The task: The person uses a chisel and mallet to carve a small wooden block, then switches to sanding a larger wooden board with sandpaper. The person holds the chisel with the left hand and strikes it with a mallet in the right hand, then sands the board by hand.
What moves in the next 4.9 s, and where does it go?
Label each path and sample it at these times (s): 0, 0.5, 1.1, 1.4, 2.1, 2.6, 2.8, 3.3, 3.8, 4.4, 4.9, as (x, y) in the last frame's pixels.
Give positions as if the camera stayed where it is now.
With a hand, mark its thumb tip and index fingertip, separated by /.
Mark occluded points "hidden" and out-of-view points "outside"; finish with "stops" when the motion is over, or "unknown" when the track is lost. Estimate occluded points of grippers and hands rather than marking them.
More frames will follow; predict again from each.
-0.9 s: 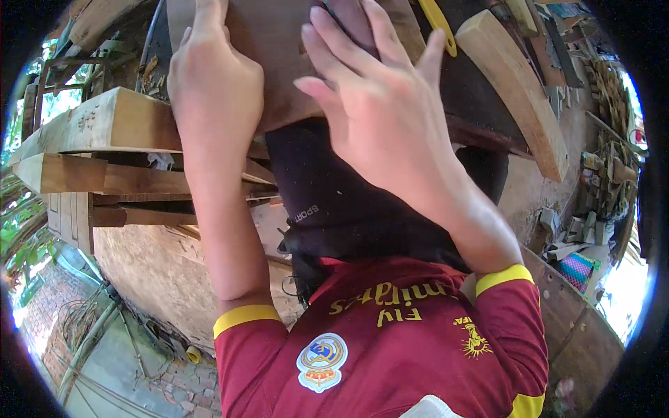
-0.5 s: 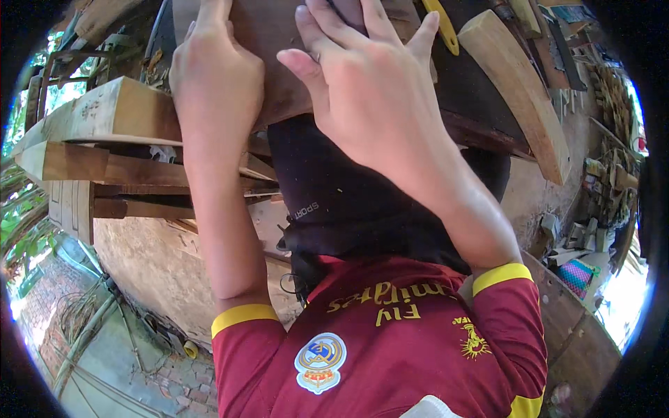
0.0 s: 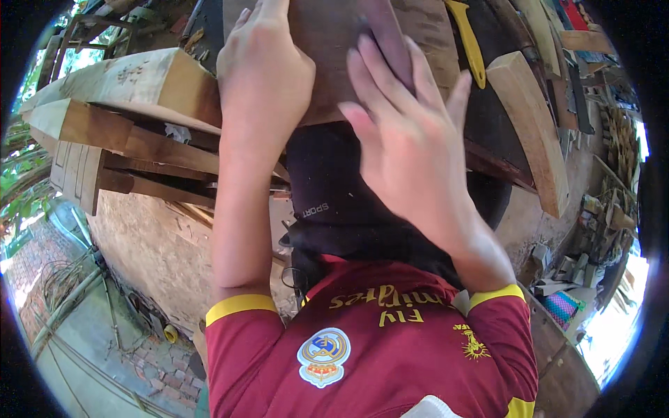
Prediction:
folded maroon sandpaper: (388, 40) (417, 64) (426, 32) (427, 66) (435, 49) (437, 49) (433, 54) (444, 36) (435, 41) (463, 70) (470, 72)
left hand: (276, 29)/outside (274, 26)/outside (269, 18)/outside (276, 16)/outside (303, 19)/outside (369, 62)/outside (375, 48)/outside (327, 12)/outside (319, 11)/outside (305, 15)/outside (309, 16)/outside
right hand: (358, 105)/(357, 62) (393, 133)/(385, 90) (387, 75)/(383, 33) (401, 143)/(398, 91) (415, 106)/(408, 58) (412, 99)/(404, 51) (411, 113)/(408, 63) (414, 82)/(412, 43) (409, 89)/(411, 49) (436, 117)/(436, 77) (439, 122)/(443, 81)

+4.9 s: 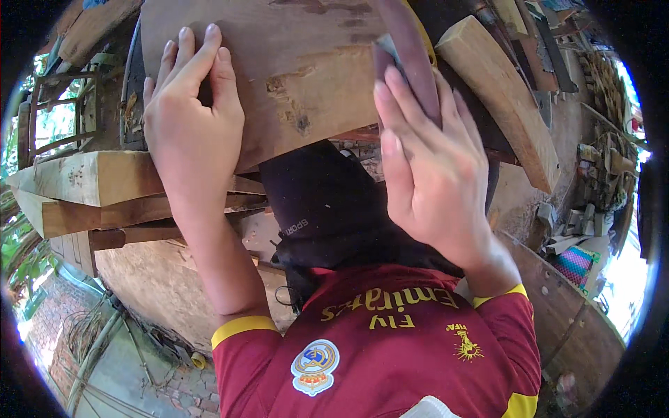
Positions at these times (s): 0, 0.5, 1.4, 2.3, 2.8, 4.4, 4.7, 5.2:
folded maroon sandpaper: (410, 57) (419, 45) (406, 39) (324, 58) (290, 73) (409, 40) (414, 50) (546, 84)
left hand: (221, 51)/(212, 30) (222, 49)/(214, 27) (223, 44)/(213, 23) (227, 42)/(215, 20) (208, 53)/(214, 22) (212, 47)/(215, 24) (212, 48)/(213, 27) (207, 51)/(206, 32)
right hand: (384, 124)/(380, 76) (407, 107)/(396, 64) (388, 98)/(379, 54) (329, 123)/(317, 79) (285, 166)/(279, 117) (385, 99)/(381, 57) (442, 141)/(421, 92) (555, 106)/(547, 79)

